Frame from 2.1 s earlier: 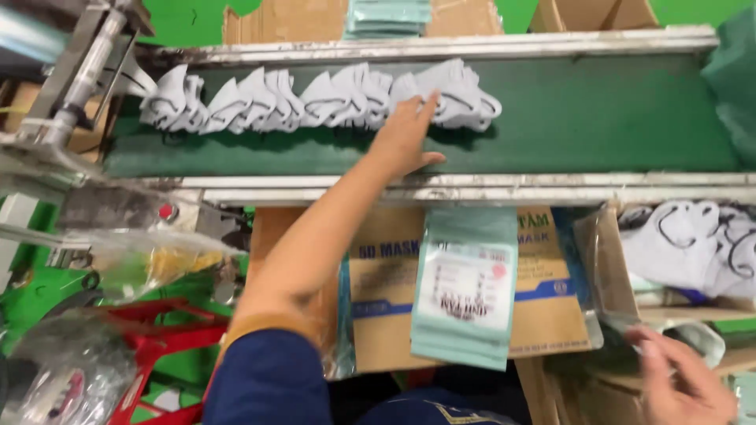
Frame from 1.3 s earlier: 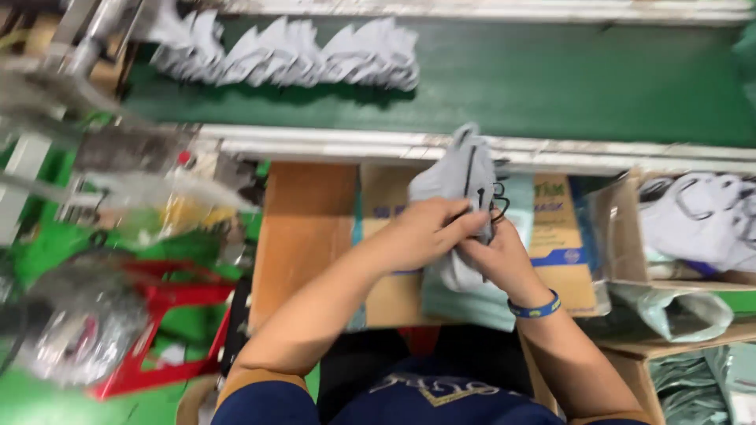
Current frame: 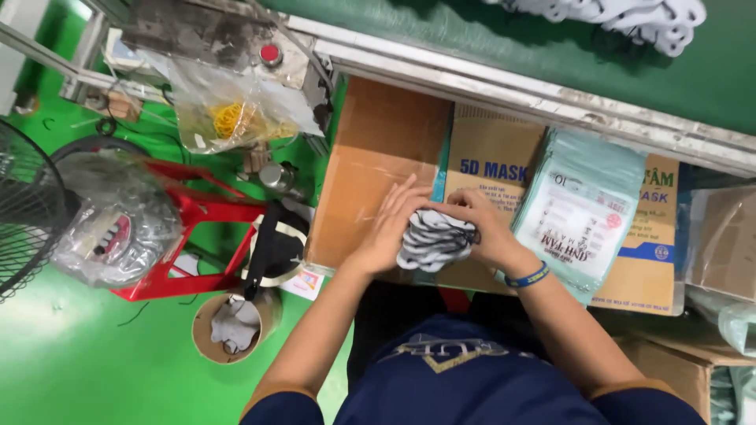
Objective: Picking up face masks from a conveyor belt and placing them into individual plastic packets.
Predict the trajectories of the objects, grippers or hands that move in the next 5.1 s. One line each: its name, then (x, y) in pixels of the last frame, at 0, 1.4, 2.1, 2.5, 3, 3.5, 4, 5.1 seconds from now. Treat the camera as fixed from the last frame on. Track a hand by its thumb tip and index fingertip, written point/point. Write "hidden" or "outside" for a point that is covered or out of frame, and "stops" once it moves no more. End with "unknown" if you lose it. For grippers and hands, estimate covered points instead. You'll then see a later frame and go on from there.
bunch of grey face masks: (437, 238) (518, 334) (523, 334) (525, 337) (537, 312) (564, 263) (580, 303) (603, 381)
teal printed plastic packet: (575, 224) (572, 226) (575, 218) (570, 232) (577, 255) (647, 294) (594, 314) (621, 380)
left hand: (427, 227)/(430, 201) (504, 316)/(510, 313) (506, 316)/(514, 313) (504, 318)/(513, 312) (512, 304)/(530, 290) (539, 273)/(537, 258) (522, 312)/(537, 305) (586, 339)/(566, 326)
right hand: (444, 245)/(433, 204) (575, 260)/(578, 254) (554, 274)/(560, 273) (567, 252)/(577, 251) (580, 272)/(567, 258) (545, 294)/(570, 260) (533, 329)/(545, 297) (640, 346)/(635, 338)

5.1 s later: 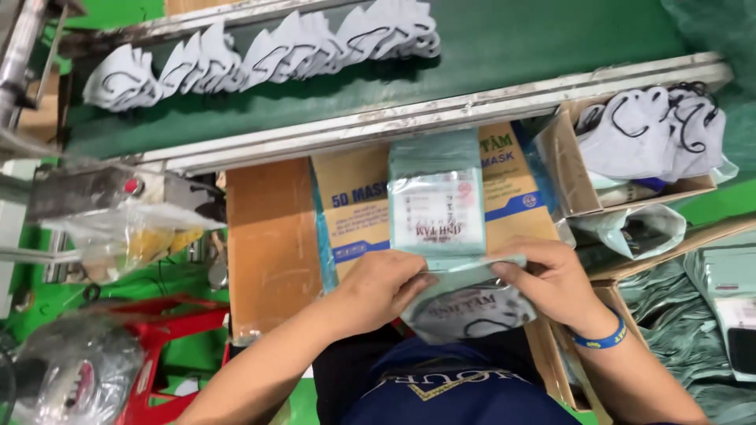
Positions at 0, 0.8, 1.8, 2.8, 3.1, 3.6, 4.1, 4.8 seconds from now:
bunch of grey face masks: (387, 32) (411, 9) (309, 239) (292, 276) (414, 312) (433, 308) (373, 260) (435, 334)
teal printed plastic packet: (437, 213) (437, 213) (437, 213) (420, 197) (426, 197) (433, 185) (472, 207) (469, 316)
left hand: (433, 283)/(414, 279) (419, 47)/(419, 9) (333, 263)/(312, 203) (295, 266)/(305, 251) (391, 306)/(409, 284) (417, 294)/(427, 286) (377, 247)/(379, 228) (452, 328)/(456, 304)
right hand: (498, 269)/(491, 264) (705, 135)/(739, 107) (361, 269)/(337, 210) (423, 254)/(414, 243) (436, 252)/(432, 238) (433, 230)/(426, 216) (424, 235)/(416, 220) (432, 313)/(426, 265)

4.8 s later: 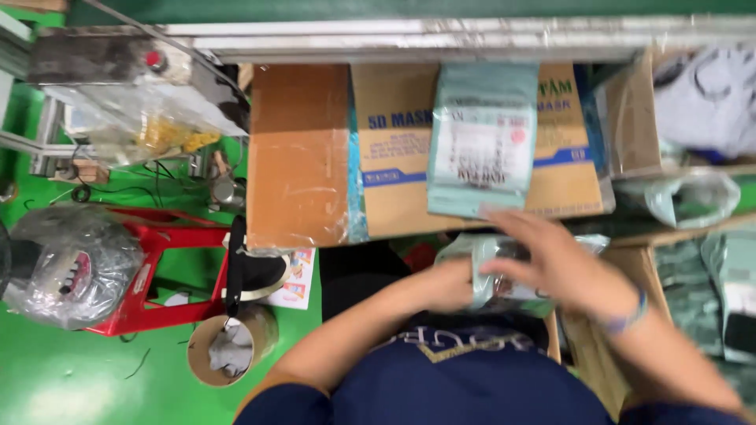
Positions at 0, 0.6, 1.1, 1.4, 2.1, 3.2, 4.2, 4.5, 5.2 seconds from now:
bunch of grey face masks: hidden hidden outside outside (408, 129) (378, 193) (472, 275) (454, 243) (485, 181)
teal printed plastic packet: (520, 272) (497, 272) hidden hidden hidden hidden hidden hidden hidden
teal printed plastic packet: (482, 148) (482, 148) (482, 148) (482, 148) (482, 148) (482, 148) (484, 146) (483, 165) (490, 176)
left hand: (494, 282)/(502, 259) (467, 251)/(466, 246) outside outside (417, 189)/(418, 140) (381, 238)/(374, 175) (465, 260)/(461, 254) (435, 242)/(459, 223) (455, 221)/(469, 203)
right hand: (487, 261)/(493, 211) (527, 241)/(522, 234) (733, 112)/(736, 91) (693, 101)/(693, 87) (430, 174)/(438, 127) (407, 223)/(400, 207) (487, 184)/(477, 166) (502, 187)/(485, 181) (465, 237)/(463, 205)

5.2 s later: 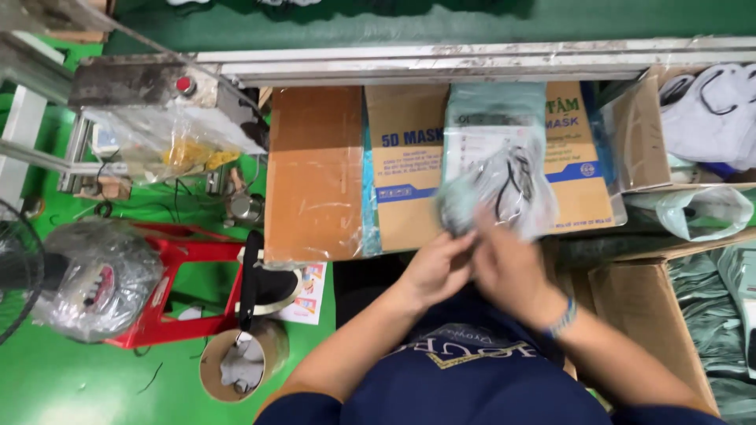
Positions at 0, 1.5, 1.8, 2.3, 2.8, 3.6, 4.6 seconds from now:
bunch of grey face masks: hidden outside outside (458, 131) (384, 207) (414, 212) (487, 268)
teal printed plastic packet: hidden (502, 169) (502, 169) (502, 169) (502, 169) (502, 169) (494, 146)
left hand: (468, 235)/(481, 218) (500, 18)/outside outside (452, 140)/(439, 43) (385, 224)/(366, 174) (400, 241)/(397, 207) (468, 257)/(472, 252)
right hand: (478, 251)/(476, 219) outside (626, 99)/(643, 69) (470, 162)/(474, 137) (395, 216)/(388, 190) (416, 239)/(413, 213) (501, 188)/(499, 179)

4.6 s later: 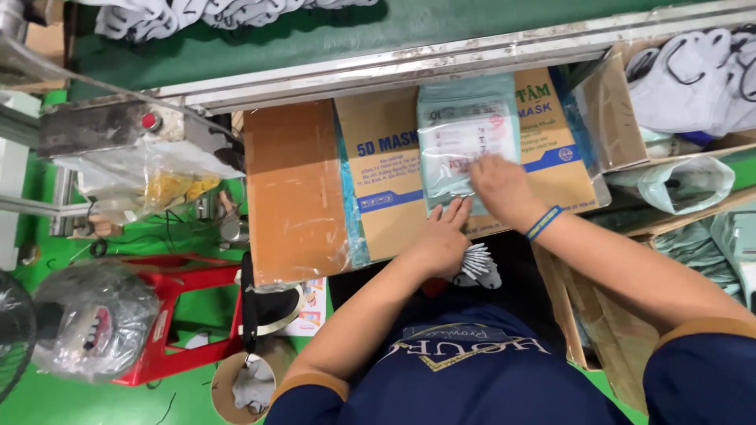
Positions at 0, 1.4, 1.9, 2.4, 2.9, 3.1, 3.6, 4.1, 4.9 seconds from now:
bunch of grey face masks: (476, 264) (498, 196) (503, 256) (510, 285) hidden hidden hidden hidden hidden
bunch of grey face masks: outside outside outside outside outside outside (485, 74) (379, 200) (385, 215)
teal printed plastic packet: (468, 144) (508, 190) (503, 253) (513, 276) hidden hidden hidden hidden hidden
left hand: (457, 257)/(460, 250) (467, 213)/(469, 194) (503, 281)/(501, 263) (478, 246)/(472, 236) (472, 12)/outside outside (487, 107)/(479, 94) (366, 219)/(347, 150) (357, 223)/(353, 192)
right hand: (480, 185)/(477, 175) (469, 240)/(466, 202) (505, 254)/(492, 234) (527, 238)/(517, 226) unknown

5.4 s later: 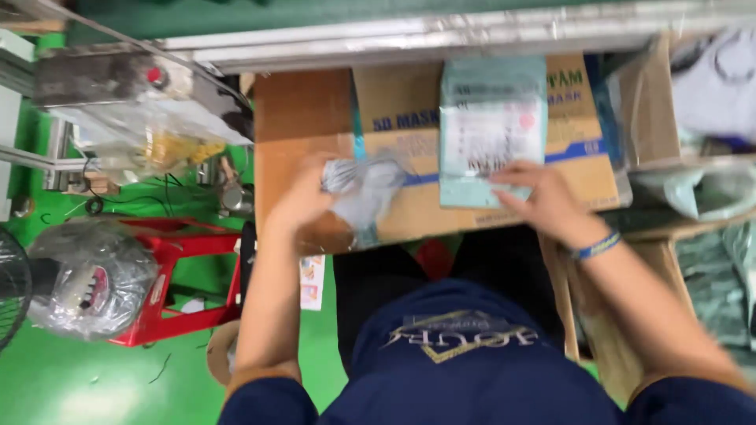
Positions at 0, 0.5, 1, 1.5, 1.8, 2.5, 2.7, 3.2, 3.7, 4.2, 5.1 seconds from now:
bunch of grey face masks: (364, 191) (488, 262) (466, 222) (492, 186) (523, 240) (508, 289) (496, 243) hidden hidden hidden hidden
bunch of grey face masks: outside outside outside outside outside outside outside outside outside (445, 259) (405, 214)
teal printed plastic packet: (491, 144) (489, 141) (493, 161) (530, 182) (524, 239) (515, 284) (503, 237) hidden hidden hidden hidden
left hand: (354, 209)/(360, 192) (457, 260)/(481, 248) (437, 224)/(451, 207) (456, 195)/(463, 176) (487, 253)/(502, 251) (480, 266)/(478, 259) (472, 229)/(469, 217) (389, 2)/outside (454, 0)/outside (428, 225)/(410, 174) (409, 237)/(384, 176)
right hand: (493, 205)/(486, 190) (498, 186)/(503, 180) (498, 185)/(481, 178) (465, 217)/(467, 176) (481, 276)/(475, 233) (516, 261)/(510, 250) (524, 247)/(514, 228) (713, 122)/(691, 115) (506, 104)/(525, 60) (465, 270)/(457, 248) (410, 239)/(407, 200)

